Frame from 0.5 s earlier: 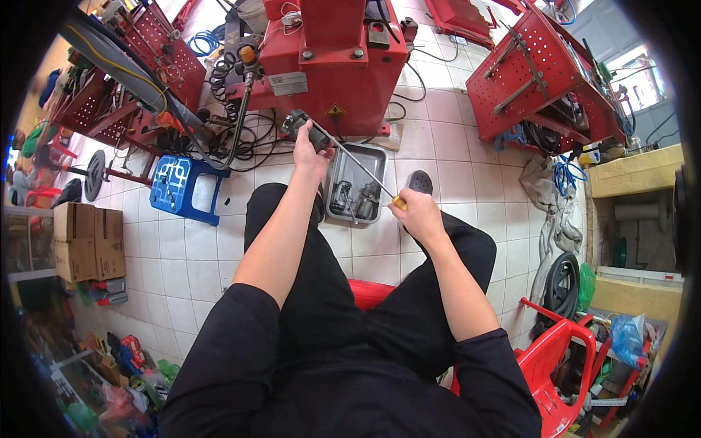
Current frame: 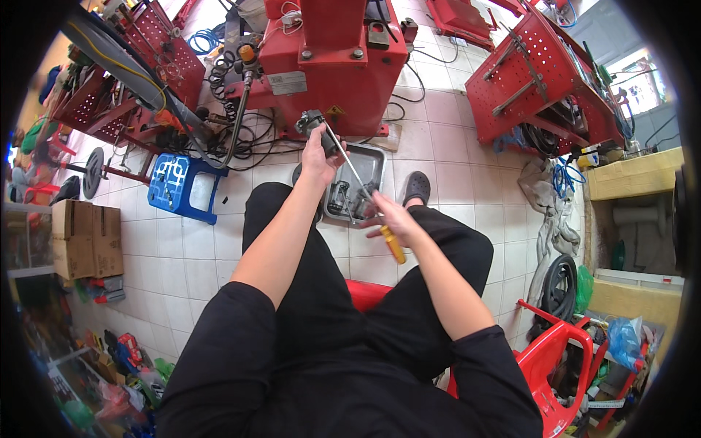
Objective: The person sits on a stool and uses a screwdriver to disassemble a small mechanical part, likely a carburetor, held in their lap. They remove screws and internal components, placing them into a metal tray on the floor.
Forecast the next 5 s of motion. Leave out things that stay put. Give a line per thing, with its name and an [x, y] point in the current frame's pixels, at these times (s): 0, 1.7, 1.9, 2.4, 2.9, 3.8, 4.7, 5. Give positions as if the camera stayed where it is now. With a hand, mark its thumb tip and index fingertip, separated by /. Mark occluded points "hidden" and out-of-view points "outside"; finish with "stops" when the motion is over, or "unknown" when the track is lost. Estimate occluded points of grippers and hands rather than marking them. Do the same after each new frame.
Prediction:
long screwdriver with yellow handle: [366, 194] [408, 174] stops
small black and silver motor-like part: [320, 134] [377, 173] stops
left hand: [322, 125]/[330, 133] [375, 166]/[376, 168] stops
right hand: [376, 191]/[366, 206] [389, 168]/[392, 171] [392, 167]/[394, 171] [394, 167]/[397, 172] [394, 168]/[395, 171] [393, 169]/[394, 174] stops

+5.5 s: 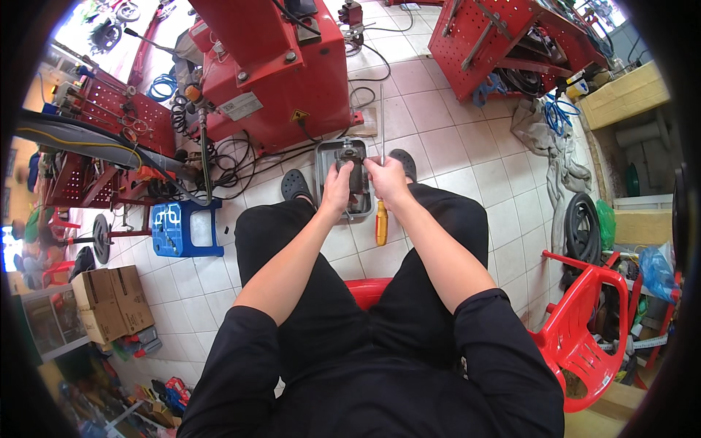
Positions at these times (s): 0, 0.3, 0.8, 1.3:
left hand: [349, 162]/[351, 164] [350, 163]/[352, 165] [349, 161]/[351, 164] [326, 155]/[345, 164]

